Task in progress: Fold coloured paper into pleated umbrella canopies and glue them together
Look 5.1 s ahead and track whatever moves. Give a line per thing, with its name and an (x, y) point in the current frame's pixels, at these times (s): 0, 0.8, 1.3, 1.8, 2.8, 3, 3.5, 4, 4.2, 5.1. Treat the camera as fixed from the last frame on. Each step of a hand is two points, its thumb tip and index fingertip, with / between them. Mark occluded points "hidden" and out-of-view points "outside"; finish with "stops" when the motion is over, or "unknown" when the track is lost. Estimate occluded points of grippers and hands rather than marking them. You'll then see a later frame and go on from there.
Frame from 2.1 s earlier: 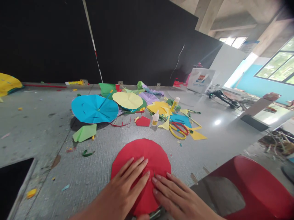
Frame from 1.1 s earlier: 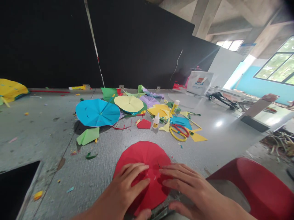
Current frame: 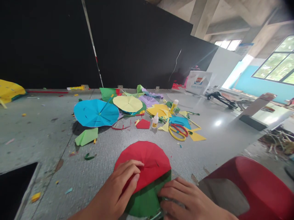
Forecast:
red pleated paper circle: (145, 164) (143, 170) (142, 167) (141, 166) (142, 165) (143, 164) (135, 157) (134, 158) (134, 157) (132, 157)
dark green pleated paper circle: (146, 199) (146, 199) (146, 199) (146, 199) (146, 199) (137, 199) (142, 181) (138, 192) stops
small glue bottle with white nozzle: (155, 121) (155, 121) (155, 121) (155, 121) (155, 121) (155, 121) (162, 117) (166, 180) (152, 177) (138, 179)
left hand: (136, 176)/(145, 175) (135, 194)/(135, 199) (137, 183)/(129, 184) (137, 174)/(131, 177) (135, 179)/(122, 177) (135, 181)/(122, 178) (135, 168)/(122, 173) (133, 171)/(117, 172) stops
right hand: (165, 214)/(159, 210) (158, 173)/(156, 177) (158, 167)/(160, 173) (161, 173)/(163, 178) (162, 173)/(160, 175) (160, 128)/(163, 123) (156, 125)/(157, 124) (162, 193)/(157, 167) (149, 191)/(146, 169) (134, 187)/(138, 181)

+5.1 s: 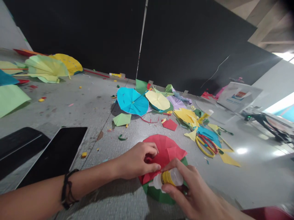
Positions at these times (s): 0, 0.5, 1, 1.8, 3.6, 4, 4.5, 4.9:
small glue bottle with white nozzle: (168, 178) (167, 179) (173, 185) (163, 187) (189, 189) (197, 189) (203, 178) (203, 161)
left hand: (161, 169)/(148, 163) (161, 169)/(148, 164) (160, 169)/(148, 164) (159, 169)/(149, 165) (160, 169)/(147, 165) (161, 172)/(154, 173) (164, 177)/(161, 180) (163, 169)/(163, 175)
right hand: (164, 185)/(166, 181) (166, 186)/(168, 183) (165, 189)/(169, 187) (150, 195)/(159, 186) (176, 188)/(176, 183) (184, 189)/(183, 178) (190, 175)/(198, 186) (190, 158)/(202, 170)

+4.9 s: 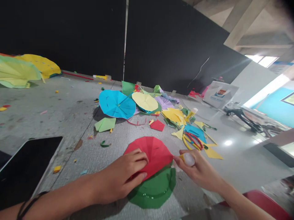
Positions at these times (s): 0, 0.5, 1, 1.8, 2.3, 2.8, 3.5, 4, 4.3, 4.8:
red pleated paper circle: (152, 155) (150, 155) (151, 155) (153, 155) hidden hidden (150, 163) (150, 167) (150, 170) (150, 171)
small glue bottle with white nozzle: (186, 159) (182, 151) (194, 143) (176, 125) (173, 125) stops
right hand: (174, 158)/(186, 168) (170, 149)/(182, 159) (183, 137)/(194, 151) (181, 122)/(174, 123) (171, 126)/(173, 124) (179, 134)/(182, 127) (160, 162)/(159, 169) (158, 166)/(159, 171) (154, 169)/(159, 172) (153, 207)/(159, 175)

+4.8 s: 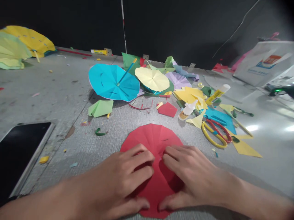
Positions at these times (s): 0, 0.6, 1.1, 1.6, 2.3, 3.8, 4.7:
left hand: (151, 204)/(153, 183) (130, 189)/(153, 184) (132, 189)/(147, 186) unknown
right hand: (157, 216)/(167, 172) outside/(144, 182) outside/(141, 209) outside/(147, 203) outside/(170, 178) outside/(158, 197) outside/(162, 202)

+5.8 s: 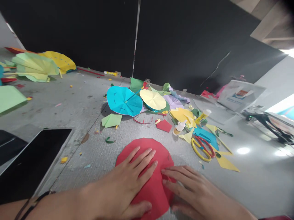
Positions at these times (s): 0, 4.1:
red pleated paper circle: (148, 174) (150, 167)
left hand: (152, 211)/(159, 169) (141, 163)/(176, 180)
right hand: (172, 212)/(162, 188) (167, 182)/(159, 182)

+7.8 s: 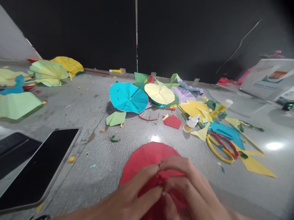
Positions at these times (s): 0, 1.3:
red pleated paper circle: (153, 171) (159, 178)
right hand: (173, 187)/(162, 185) (184, 153)/(182, 165)

